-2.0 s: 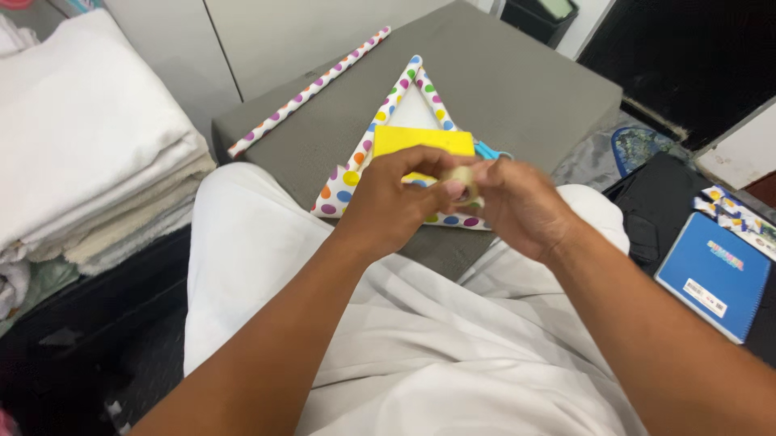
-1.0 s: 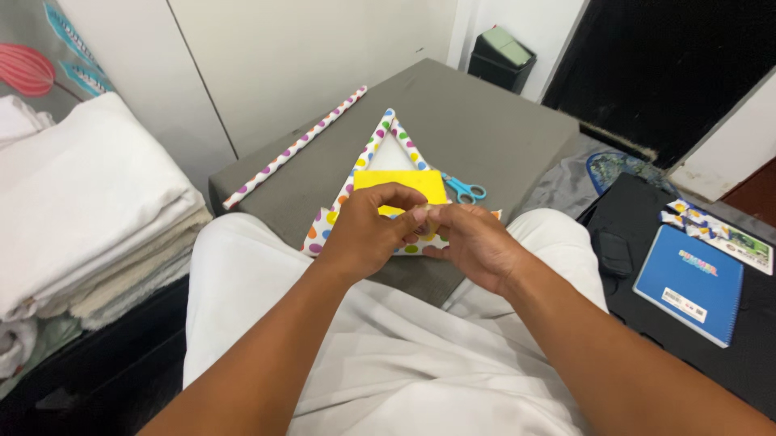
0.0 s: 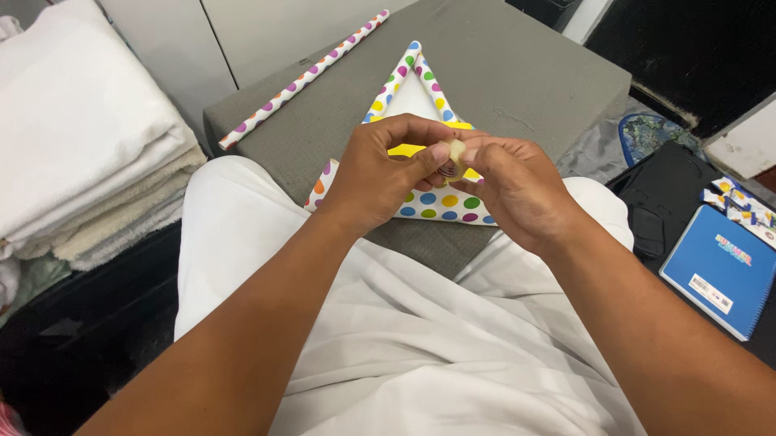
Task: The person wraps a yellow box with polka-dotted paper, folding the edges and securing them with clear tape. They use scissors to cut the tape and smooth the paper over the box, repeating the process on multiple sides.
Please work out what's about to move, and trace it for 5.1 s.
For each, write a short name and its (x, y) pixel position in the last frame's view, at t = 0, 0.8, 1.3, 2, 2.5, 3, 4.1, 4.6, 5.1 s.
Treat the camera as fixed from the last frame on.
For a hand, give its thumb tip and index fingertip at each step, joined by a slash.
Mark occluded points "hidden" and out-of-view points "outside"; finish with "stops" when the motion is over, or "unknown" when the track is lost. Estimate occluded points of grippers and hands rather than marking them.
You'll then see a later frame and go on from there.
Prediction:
roll of clear tape: (455, 159) (468, 152) (469, 143) (485, 149) (487, 141) (484, 147) (455, 142) (465, 156) (464, 154)
left hand: (446, 145)/(450, 138) (455, 143)/(460, 129) (454, 133)/(459, 123) (481, 137)/(470, 157) (480, 143)/(482, 152) (478, 148)/(483, 156) (435, 134)/(444, 136) (449, 141)/(451, 143) (437, 132)/(454, 141)
right hand: (466, 154)/(444, 163) (480, 150)/(455, 156) (492, 144)/(453, 142) (477, 149)/(486, 128) (479, 133)/(488, 122) (475, 138)/(481, 127) (465, 158)/(459, 120) (474, 154)/(462, 164) (483, 150)/(463, 162)

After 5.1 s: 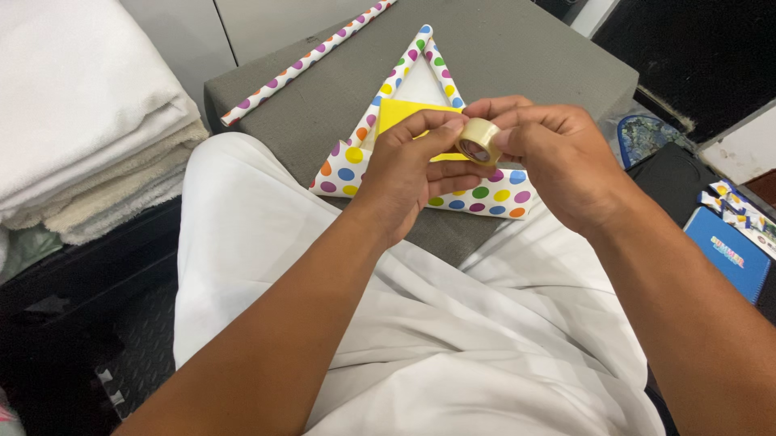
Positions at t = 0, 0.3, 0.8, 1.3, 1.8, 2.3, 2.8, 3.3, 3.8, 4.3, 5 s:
roll of clear tape: (480, 142) (480, 148) (479, 146) (475, 146) (466, 142) (471, 145) (468, 148) (465, 149) (462, 152) stops
left hand: (455, 117)/(470, 128) (466, 122)/(473, 141) (466, 118)/(469, 133) (460, 124)/(470, 139) (442, 118)/(467, 136) (446, 120)/(471, 139) (439, 129)/(477, 146) (446, 118)/(480, 146) (437, 130)/(481, 148) stops
right hand: (500, 139)/(479, 150) (494, 143)/(478, 157) (491, 140)/(478, 159) (492, 146)/(473, 157) (493, 146)/(467, 154) (490, 143)/(477, 159) (491, 153)/(471, 161) (485, 150)/(467, 162) (486, 154)/(470, 166) (482, 162)/(459, 165) (480, 153)/(462, 163)

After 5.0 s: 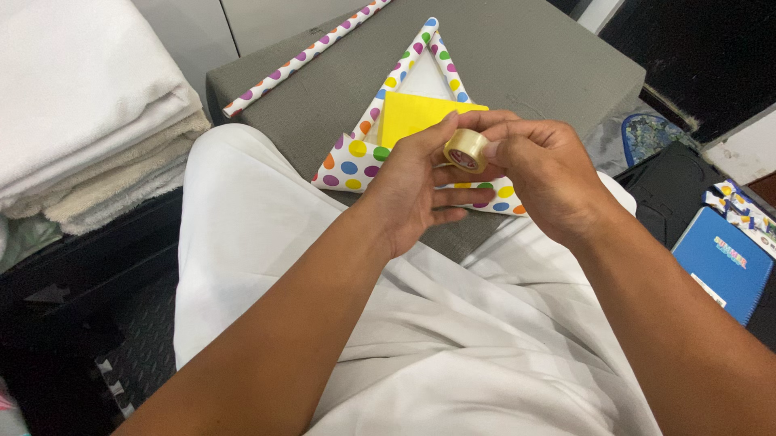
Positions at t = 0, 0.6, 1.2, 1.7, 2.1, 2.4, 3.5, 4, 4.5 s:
roll of clear tape: (468, 150) (467, 150) (467, 150) (473, 155) (471, 154) (470, 152) (475, 154) (480, 155) (483, 157)
left hand: (448, 122)/(482, 144) (453, 120)/(482, 145) (448, 124)/(484, 151) (466, 124)/(482, 162) (456, 126)/(485, 152) (453, 124)/(484, 151) (461, 124)/(488, 155) stops
right hand: (486, 148)/(467, 158) (488, 153)/(471, 160) (489, 152)/(470, 160) (490, 154)/(477, 165) (492, 154)/(474, 161) (492, 150)/(469, 160) (487, 148)/(480, 166) (497, 154)/(481, 164) (501, 158)/(493, 173)

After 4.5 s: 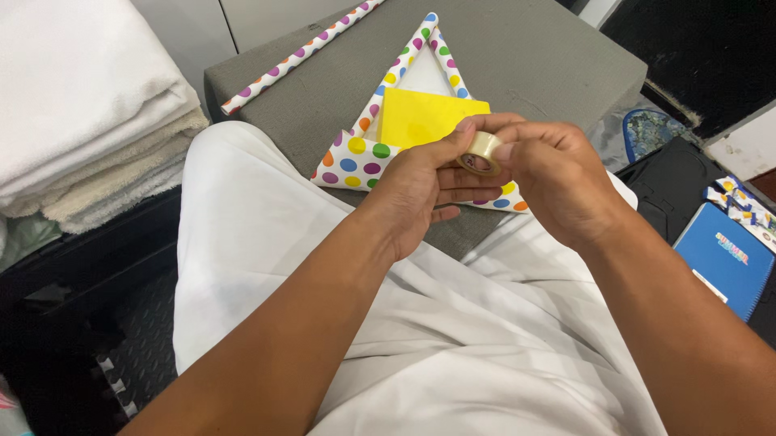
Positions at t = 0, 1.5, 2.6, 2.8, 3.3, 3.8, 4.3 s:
roll of clear tape: (483, 154) (474, 153) (480, 158) (479, 161) (477, 162) (478, 165) (499, 148)
left hand: (463, 124)/(490, 157) (464, 126)/(487, 156) (465, 130)/(489, 157) (465, 131)/(489, 156) (463, 133)/(489, 163) (464, 139)/(490, 164) (474, 136)/(456, 140)
right hand: (501, 154)/(493, 170) (484, 158)/(476, 167) (491, 165)/(480, 169) (492, 165)/(480, 170) (483, 167)/(478, 174) (487, 167)/(478, 177) (517, 120)/(487, 138)

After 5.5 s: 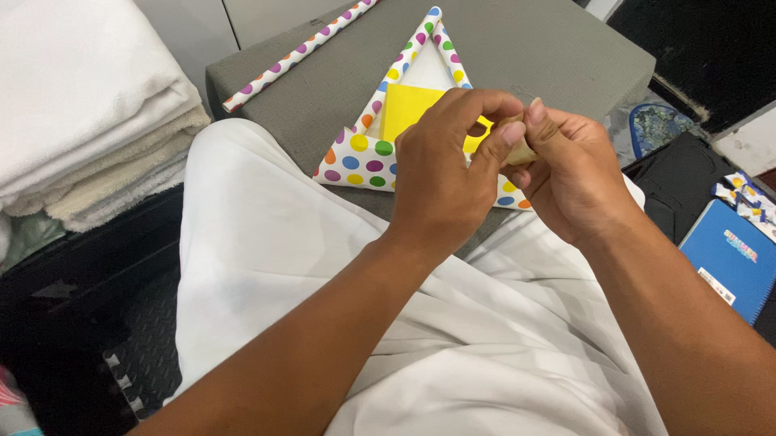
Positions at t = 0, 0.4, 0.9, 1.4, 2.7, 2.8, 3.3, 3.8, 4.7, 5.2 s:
roll of clear tape: (518, 144) (511, 144) (512, 144) (508, 170) (499, 180) (497, 182) (489, 170) (487, 176) (475, 175) (501, 189)
left hand: (525, 123)/(516, 115) (514, 121)/(508, 111) (513, 122)/(500, 102) (498, 149)/(493, 145) (478, 159)/(471, 163) (474, 161)/(467, 172) (468, 163)/(454, 171) (473, 171)/(450, 189) (455, 165)/(450, 179) (460, 172)/(449, 189)
right hand: (541, 102)/(497, 130) (533, 99)/(490, 127) (531, 99)/(489, 129) (516, 127)/(489, 162) (492, 142)/(481, 182) (491, 145)/(480, 184) (488, 157)/(461, 163) (482, 162)/(475, 185) (485, 159)/(474, 183) (494, 177)/(481, 178)

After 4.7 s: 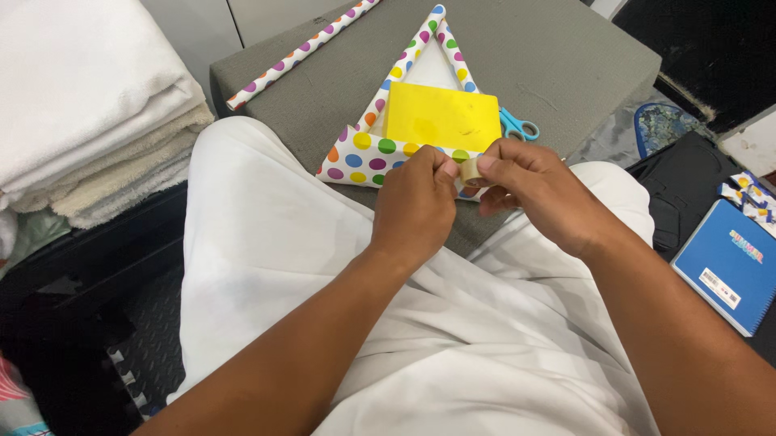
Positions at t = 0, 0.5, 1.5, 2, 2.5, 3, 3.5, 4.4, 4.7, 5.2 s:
roll of clear tape: (474, 173) (501, 187) (484, 183) (475, 186) (453, 185) (473, 170) (473, 169) (459, 138) stops
blue-handled scissors: (509, 122) (509, 122) (509, 122) (509, 122) (509, 122) (509, 122) (509, 122) (512, 126) (511, 136) (572, 87)
left hand: (454, 163)/(449, 177) (459, 171)/(449, 188) (469, 146)/(472, 144) (457, 148)/(465, 146) (440, 136)/(445, 141) (475, 162)/(464, 114) (469, 167)/(469, 117) (461, 139)/(464, 92) stops
right hand: (484, 157)/(474, 182) (494, 175)/(480, 176) (477, 147)/(465, 162) (470, 152)/(456, 164) (453, 167)/(443, 174) (480, 145)/(484, 146) (478, 149)/(478, 153) (518, 143)/(536, 120) (522, 160)/(532, 148) (600, 115)/(592, 102)

